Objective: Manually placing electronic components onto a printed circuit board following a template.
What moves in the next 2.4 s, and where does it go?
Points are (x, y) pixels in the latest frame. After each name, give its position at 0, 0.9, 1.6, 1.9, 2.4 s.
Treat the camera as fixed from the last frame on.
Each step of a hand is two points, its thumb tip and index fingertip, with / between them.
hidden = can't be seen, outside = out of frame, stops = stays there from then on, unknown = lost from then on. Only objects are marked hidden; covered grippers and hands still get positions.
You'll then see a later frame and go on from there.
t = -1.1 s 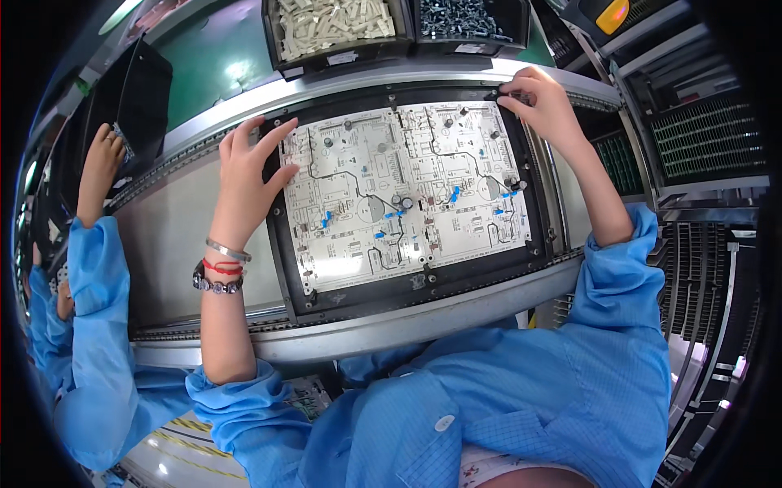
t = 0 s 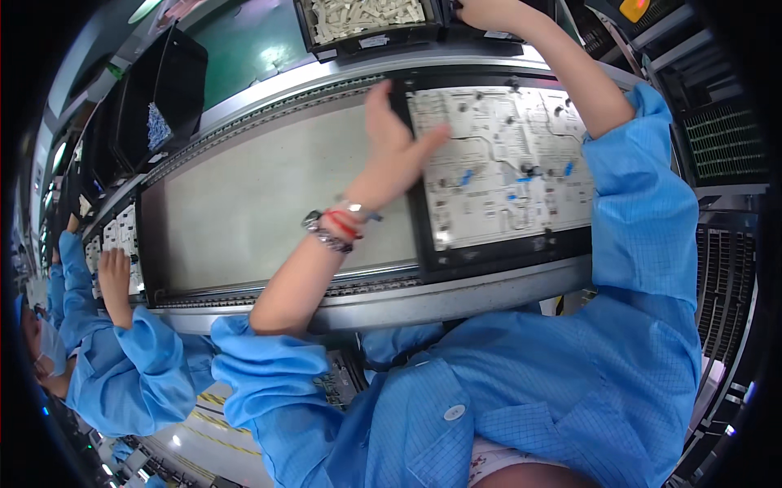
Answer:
small white plastic connector: hidden hidden (438, 125) (451, 132) (461, 129)
left hand: (435, 124)/(378, 83) (393, 24)/(394, 14) (443, 131)/(449, 115) (456, 139)/(456, 119) (454, 129)/(467, 114)
right hand: (461, 11)/(462, 10) (546, 375)/(547, 365) (525, 193)/(502, 177) (515, 210)/(503, 200) (514, 210)/(504, 203)

